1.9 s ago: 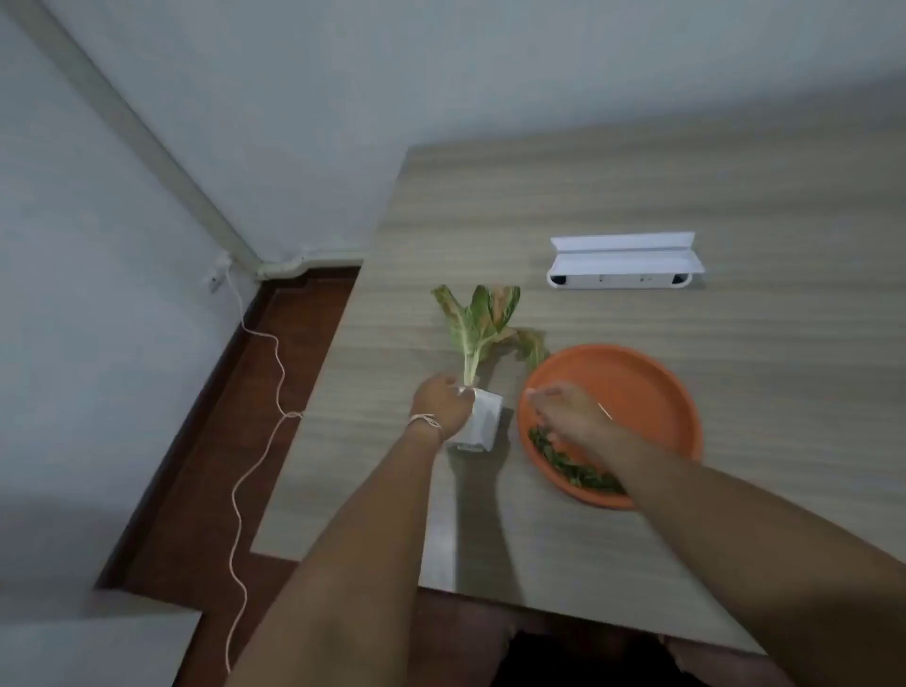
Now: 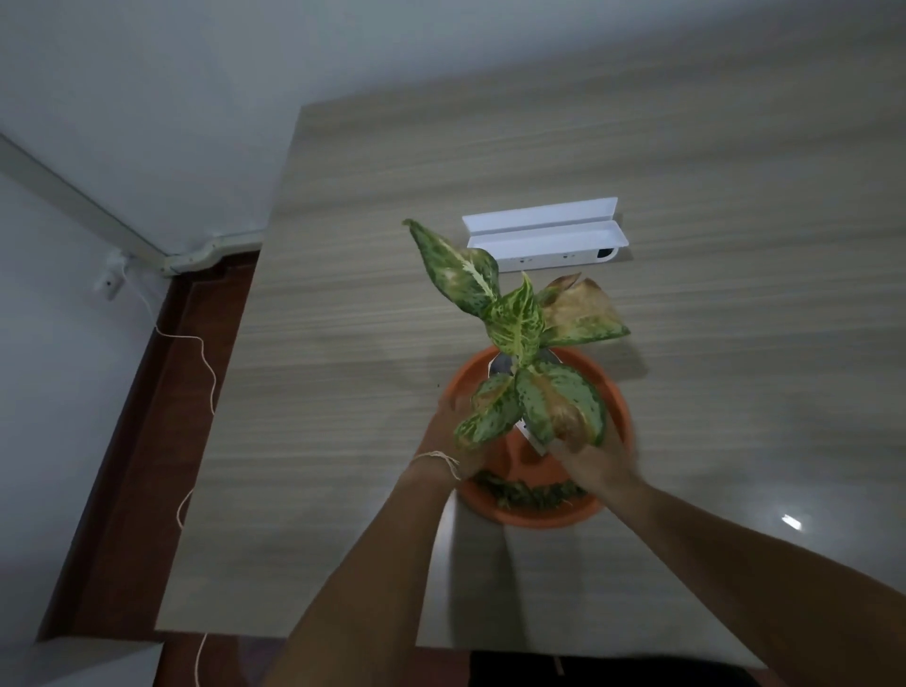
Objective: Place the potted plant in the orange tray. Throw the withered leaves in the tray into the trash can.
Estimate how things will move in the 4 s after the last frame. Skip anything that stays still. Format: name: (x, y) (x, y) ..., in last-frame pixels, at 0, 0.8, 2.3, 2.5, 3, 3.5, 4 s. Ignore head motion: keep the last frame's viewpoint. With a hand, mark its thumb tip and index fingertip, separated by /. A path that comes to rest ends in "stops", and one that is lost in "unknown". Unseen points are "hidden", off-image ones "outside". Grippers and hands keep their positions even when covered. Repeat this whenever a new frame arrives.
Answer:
large bunch of withered leaves: (518, 494) (501, 484) outside (133, 682) outside stops
left hand: (494, 434)/(491, 387) (497, 440)/(510, 443) outside outside outside outside outside
right hand: (545, 443)/(552, 416) (507, 464)/(502, 467) outside outside outside outside outside

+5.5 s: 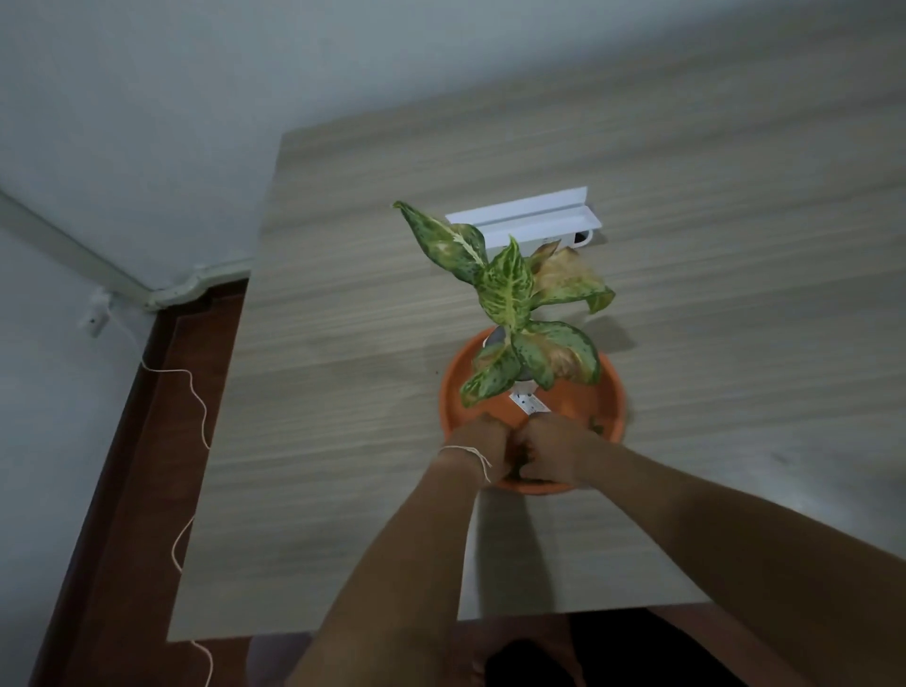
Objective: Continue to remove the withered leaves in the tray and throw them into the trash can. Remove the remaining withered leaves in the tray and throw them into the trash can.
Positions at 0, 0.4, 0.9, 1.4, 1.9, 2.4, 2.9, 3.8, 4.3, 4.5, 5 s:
small bunch of withered leaves: (515, 470) (521, 465) (495, 433) (329, 506) outside outside outside hidden hidden hidden hidden
small bunch of withered leaves: (596, 429) (596, 429) (596, 429) (596, 429) (596, 429) (596, 429) (596, 429) (596, 429) (554, 463) stops
left hand: (513, 463)/(506, 443) (514, 455)/(513, 453) (466, 430)/(470, 432) (280, 526)/(280, 521) outside outside outside (410, 443)/(406, 424) (530, 469)/(514, 434) unknown
right hand: (528, 475)/(535, 470) (528, 461)/(527, 463) (512, 431)/(513, 443) (344, 496)/(332, 500) outside outside outside (515, 427)/(517, 429) (575, 467)/(580, 450) (571, 463)/(567, 449) (561, 439)/(565, 442)

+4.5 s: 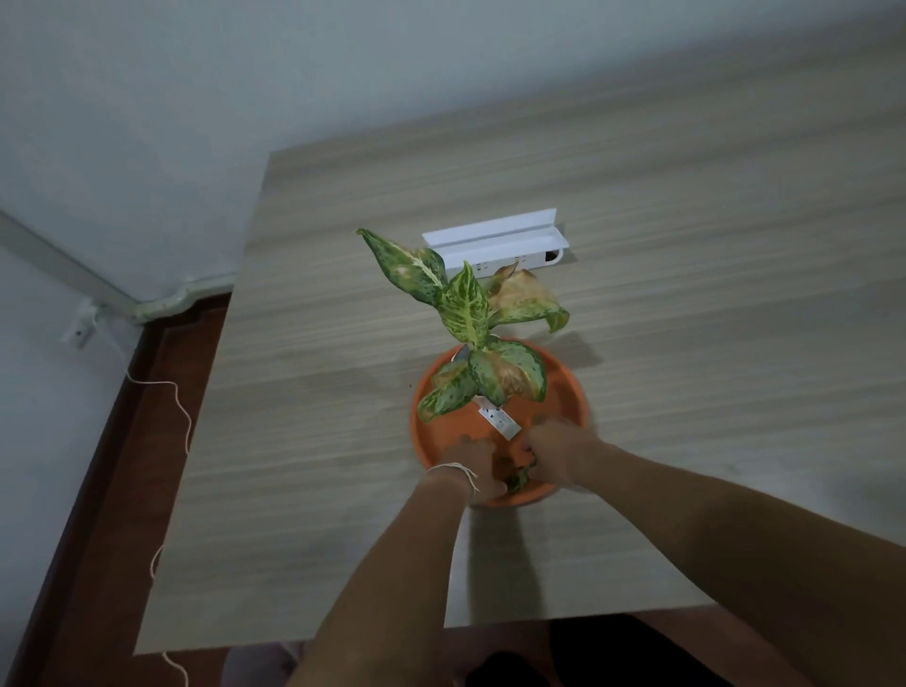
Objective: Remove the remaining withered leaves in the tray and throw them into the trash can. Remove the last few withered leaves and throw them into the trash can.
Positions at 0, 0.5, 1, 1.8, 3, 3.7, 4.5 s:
small bunch of withered leaves: (518, 479) (517, 477) (504, 452) (199, 622) outside stops
right hand: (534, 474)/(531, 461) (525, 451)/(529, 454) (484, 450)/(498, 448) outside (169, 624)/(169, 610) (512, 476)/(517, 457) (514, 479)/(513, 480)

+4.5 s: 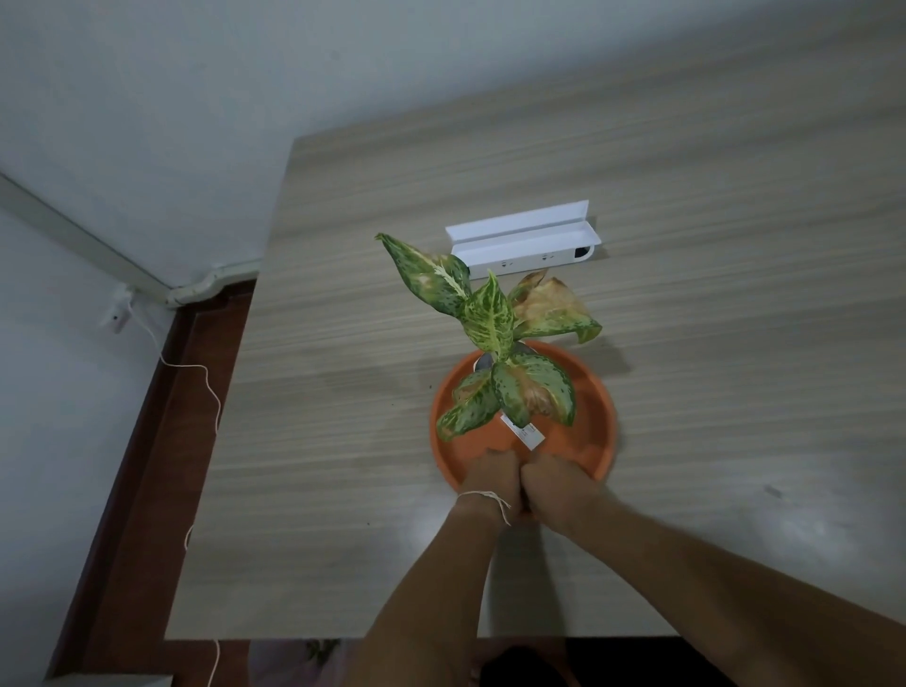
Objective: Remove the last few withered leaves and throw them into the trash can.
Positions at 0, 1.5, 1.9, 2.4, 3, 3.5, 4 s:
few withered leaf scraps: (522, 496) outside hidden hidden hidden hidden hidden
left hand: (527, 486)/(521, 480) outside outside outside (292, 519)/(308, 524) (447, 534)/(434, 502) (458, 541)/(437, 496)
right hand: (536, 491)/(534, 491) outside outside outside (390, 477)/(396, 476) (693, 517)/(692, 481) (675, 529)/(687, 485)

